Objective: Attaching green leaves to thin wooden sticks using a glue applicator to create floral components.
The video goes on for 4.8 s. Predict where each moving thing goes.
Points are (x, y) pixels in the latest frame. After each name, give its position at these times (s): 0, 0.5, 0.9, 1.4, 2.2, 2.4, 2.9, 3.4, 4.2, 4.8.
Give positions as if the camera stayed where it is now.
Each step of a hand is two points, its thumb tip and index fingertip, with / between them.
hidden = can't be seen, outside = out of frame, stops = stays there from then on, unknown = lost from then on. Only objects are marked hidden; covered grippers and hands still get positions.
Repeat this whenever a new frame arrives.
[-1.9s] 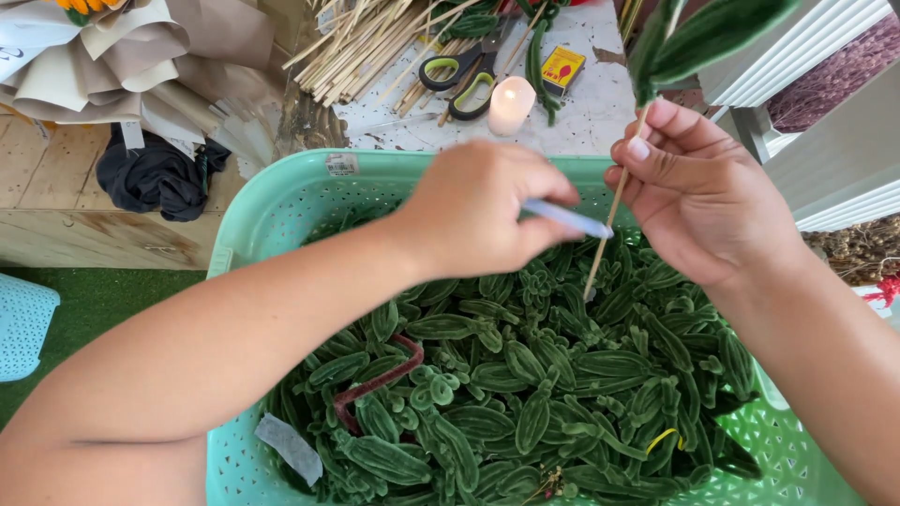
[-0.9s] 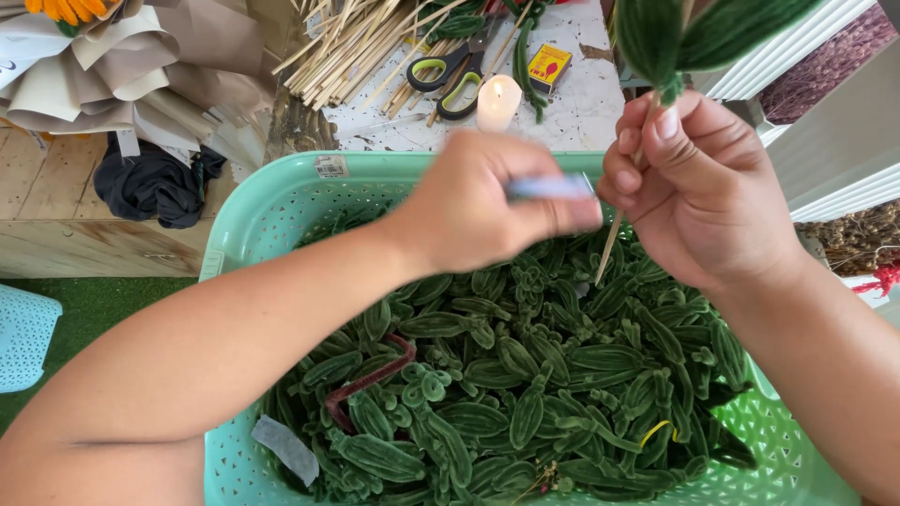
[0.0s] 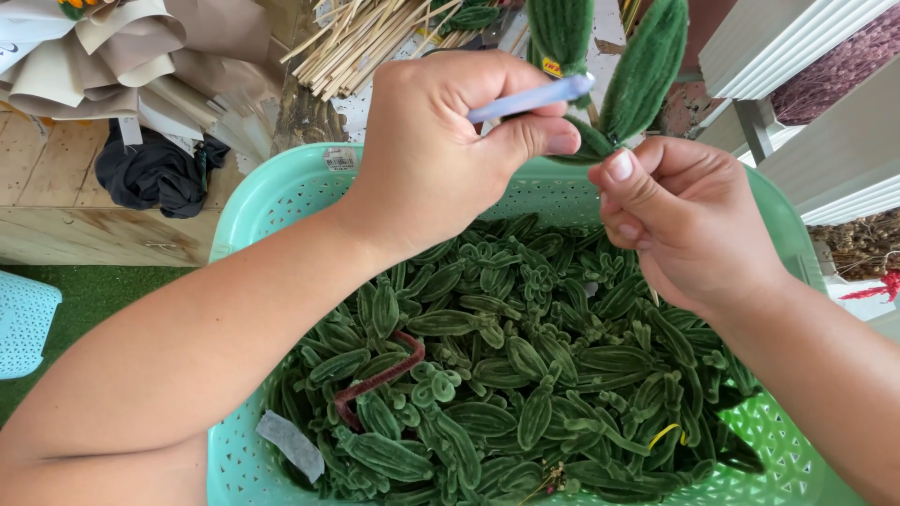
translucent glue stick: (517, 101) (540, 123) (543, 116) (544, 132) (531, 101) (500, 67) (481, 41) (488, 76) stops
wooden stick with green leaves: (607, 141) (606, 138) (611, 132) (582, 161) (585, 144) (603, 134) (652, 97) (657, 87) (638, 79) (621, 83)
fuzzy green leaf: (584, 139) (590, 140) (591, 140) (547, 169) (553, 143) (567, 111) (623, 15) (633, 5) (605, 4) (587, 14)
left hand: (581, 132)/(571, 113) (587, 139)/(565, 140) (586, 139)/(572, 131) (556, 120)/(556, 95) (545, 94)/(538, 101) (537, 79)/(514, 70) (446, 62)/(481, 27) (435, 102)/(479, 83) (435, 100)/(476, 88) (445, 93)/(481, 83)
right hand: (612, 164)/(619, 193) (615, 152)/(626, 193) (615, 149)/(620, 186) (581, 168)/(615, 212) (581, 156)/(598, 197) (598, 146)/(616, 180) (644, 121)/(634, 79) (649, 103)/(637, 72) (633, 119)/(616, 105) (618, 129)/(601, 115)

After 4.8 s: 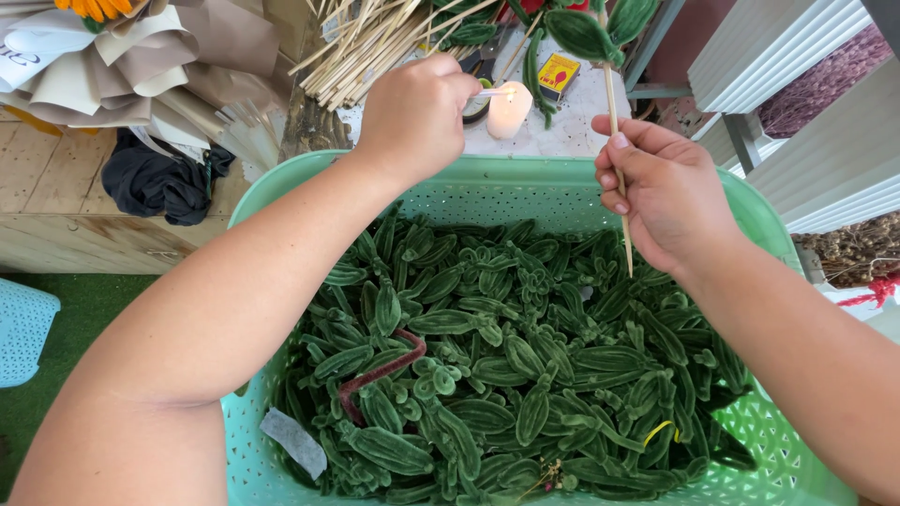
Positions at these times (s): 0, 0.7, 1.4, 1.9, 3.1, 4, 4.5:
translucent glue stick: (488, 91) (554, 119) (555, 113) hidden (528, 238) (529, 128) (498, 122)
wooden stick with green leaves: (610, 98) (573, 110) (568, 113) (578, 107) (678, 58) (654, 70) (626, 99)
fuzzy green leaf: (578, 35) (535, 52) (526, 53) (535, 37) hidden outside (612, 13)
fuzzy green leaf: hidden hidden hidden hidden hidden (541, 220) (544, 182)
left hand: (444, 107)/(478, 98) (540, 124)/(538, 124) (543, 112)/(527, 130) (539, 133)/(505, 177) (505, 283)/(496, 262) (537, 227)/(503, 175) (547, 206)/(498, 145)
right hand: (608, 141)/(593, 128) (580, 167)/(561, 157) (578, 168)/(557, 161) (593, 159)/(568, 158) (668, 107)/(652, 109) (648, 117)/(636, 124) (568, 210)/(606, 182)

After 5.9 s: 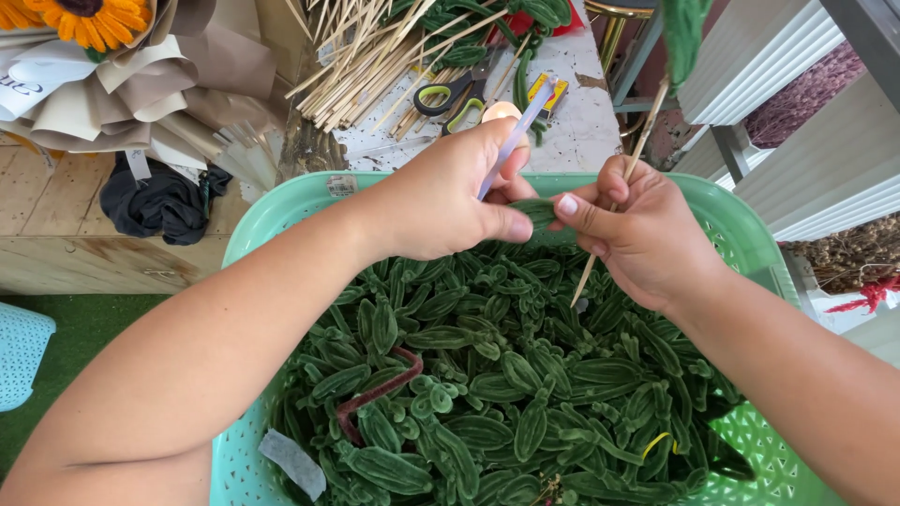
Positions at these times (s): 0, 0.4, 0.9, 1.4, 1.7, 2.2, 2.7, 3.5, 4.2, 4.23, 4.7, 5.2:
translucent glue stick: (509, 145) (483, 136) (483, 133) (496, 155) (523, 180) (522, 153) (539, 161) (549, 155) (523, 153) (523, 154) (542, 166) hidden
wooden stick with green leaves: (650, 124) (649, 122) (655, 123) (532, 180) (530, 233) (535, 234) (544, 238) (525, 250) (502, 260) (502, 262) (506, 252) (587, 135)
fuzzy green leaf: hidden (658, 37) (681, 35) hidden hidden hidden hidden hidden (464, 280) (464, 282) (466, 267) (540, 117)
fuzzy green leaf: (536, 212) (542, 205) (543, 210) (499, 212) (496, 220) (502, 207) (515, 213) (513, 225) (510, 237) (510, 238) (508, 224) (615, 99)
left hand: (526, 230)/(506, 181) (523, 213)/(489, 165) (527, 216)/(485, 168) (461, 186)/(459, 184) (454, 192)/(479, 195) (465, 173)/(485, 175) (482, 184)/(500, 182) (481, 193)/(505, 189) (508, 230)/(493, 193) (507, 231)/(493, 194) (506, 233)/(508, 204) (385, 10)/(372, 55)
right hand: (562, 206)/(617, 200) (573, 198)/(627, 201) (570, 197)/(629, 201) (574, 215)/(556, 210) (563, 242)/(536, 247) (544, 255)/(540, 249) (527, 250)/(567, 258) (537, 258)/(576, 266) (535, 268)/(561, 270) (533, 270)/(558, 271) (528, 257)/(536, 269) (602, 148)/(603, 179)

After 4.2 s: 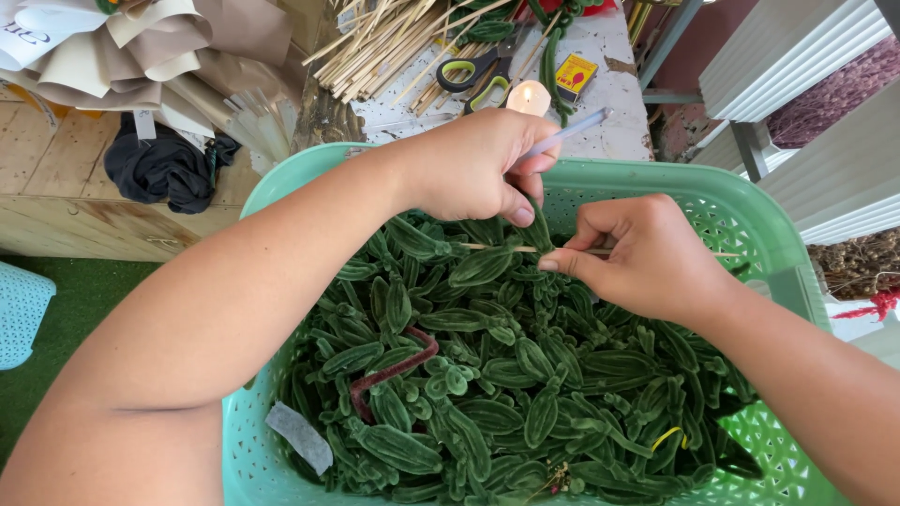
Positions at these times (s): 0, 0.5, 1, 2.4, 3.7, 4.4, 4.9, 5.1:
translucent glue stick: (557, 136) (577, 151) hidden (507, 93) (538, 87) (595, 132) (602, 146) (599, 151)
wooden stick with green leaves: (523, 249) (527, 239) (622, 121) (662, 102) (657, 104) (619, 118) stops
fuzzy green leaf: (482, 267) (484, 252) (574, 99) (634, 47) (640, 28) (584, 54) (587, 48) (592, 46)
fuzzy green leaf: (536, 225) (535, 210) (657, 85) (704, 72) (691, 76) (656, 83) stops
left hand: (532, 217)/(522, 177) (532, 219)/(537, 189) outside/(407, 20) (492, 94)/(483, 106) (542, 95)/(527, 91) (584, 134)/(559, 139) (584, 141)/(520, 177) (583, 138)/(552, 197)
right hand: (555, 259)/(581, 261) (551, 245)/(558, 258) (638, 136)/(635, 169) (671, 113)/(647, 131) (652, 141)/(651, 111) (618, 156)/(625, 151) (627, 156)/(630, 152) (631, 158)/(632, 154)

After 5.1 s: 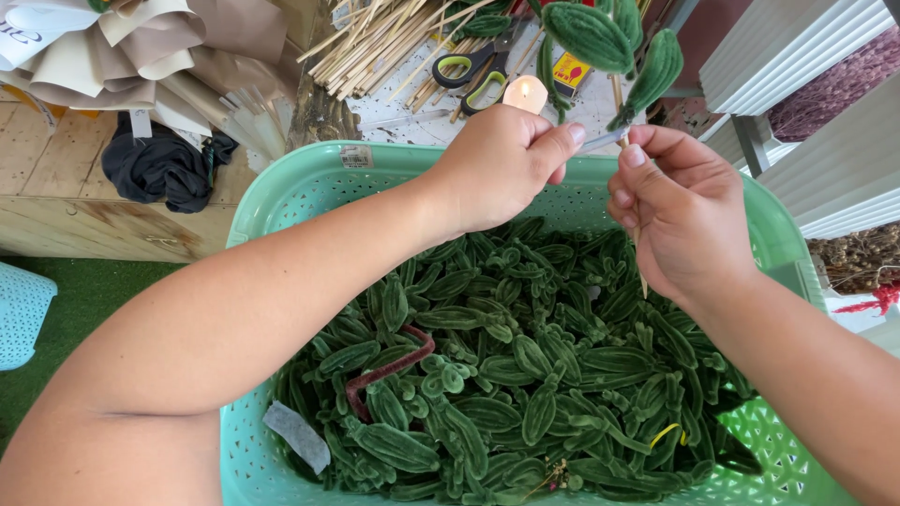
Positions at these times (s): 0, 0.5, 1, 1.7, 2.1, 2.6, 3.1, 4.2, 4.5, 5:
translucent glue stick: (596, 142) (537, 229) (553, 250) (570, 231) (564, 247) (533, 137) (554, 124) (585, 175) (593, 182) (561, 170)
wooden stick with green leaves: (619, 107) (755, 63) (735, 57) (710, 61) (682, 69) (606, 116) (603, 129) (588, 143) (589, 145) (616, 129)
fuzzy green leaf: (588, 37) hidden hidden hidden outside (562, 54) (558, 64) (509, 84) (513, 89) (579, 100)
fuzzy green leaf: (655, 70) (801, 20) (778, 21) (762, 21) (730, 32) (644, 74) (636, 79) (621, 100) (622, 102) (654, 84)
fuzzy green leaf: hidden hidden hidden hidden hidden (564, 174) (583, 152) (585, 162) (588, 162) (585, 149)
left hand: (580, 129)/(549, 189) (531, 272)/(512, 249) (519, 251)/(525, 267) (543, 249)/(568, 269) (534, 291)/(560, 251) (549, 170)/(558, 176) (569, 154)/(535, 133) (540, 161)/(554, 145) (552, 166)/(558, 150) (550, 155)/(532, 145)
right hand: (628, 149)/(630, 145) (733, 89)/(751, 80) (718, 89)/(735, 85) (698, 101)/(710, 95) (675, 113)/(684, 106) (620, 159)/(622, 151) (611, 170)/(613, 156) (599, 179)/(608, 175) (594, 177)/(613, 179) (624, 151)/(645, 168)

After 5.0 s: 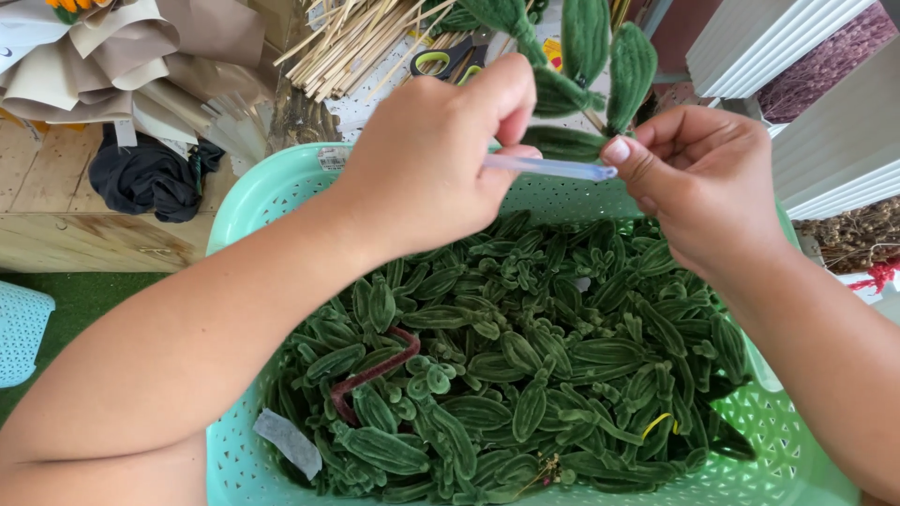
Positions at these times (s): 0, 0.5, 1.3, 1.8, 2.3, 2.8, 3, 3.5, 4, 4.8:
translucent glue stick: (537, 166) (541, 180) (531, 146) (531, 161) (509, 113) (504, 110) (504, 109) (497, 101) (502, 114) (526, 116)
wooden stick with green leaves: (595, 121) (560, 163) (575, 132) (561, 142) (581, 126) (587, 120) (582, 123) (580, 129) (593, 111) (595, 104)
fuzzy green leaf: (555, 93) (553, 104) (550, 120) (550, 107) (550, 94) (550, 89) (537, 121) (542, 118) (544, 54) (538, 59)
fuzzy green leaf: (630, 73) (571, 118) (599, 85) (572, 104) (593, 75) (605, 74) (603, 78) (606, 80) (615, 60) (631, 58)
fuzzy green leaf: (562, 143) (532, 185) (552, 160) (542, 177) (551, 146) (562, 137) (562, 141) (553, 146) (577, 119) (578, 136)
left hand: (526, 151)/(505, 142) (529, 152)/(525, 156) (491, 135)/(506, 144) (507, 154)/(507, 164) (509, 109)/(492, 124) (493, 112)/(488, 123) (502, 106)/(489, 121) (506, 109)/(487, 117) (549, 136)/(522, 129) (564, 140)/(483, 177)
right hand: (603, 143)/(625, 159) (575, 177)/(636, 146) (594, 153)/(609, 137) (580, 171)/(596, 133) (593, 147)/(628, 134) (600, 140)/(617, 127) (594, 147)/(610, 135) (588, 160)/(608, 125) (619, 143)/(616, 136) (616, 130)/(615, 149)

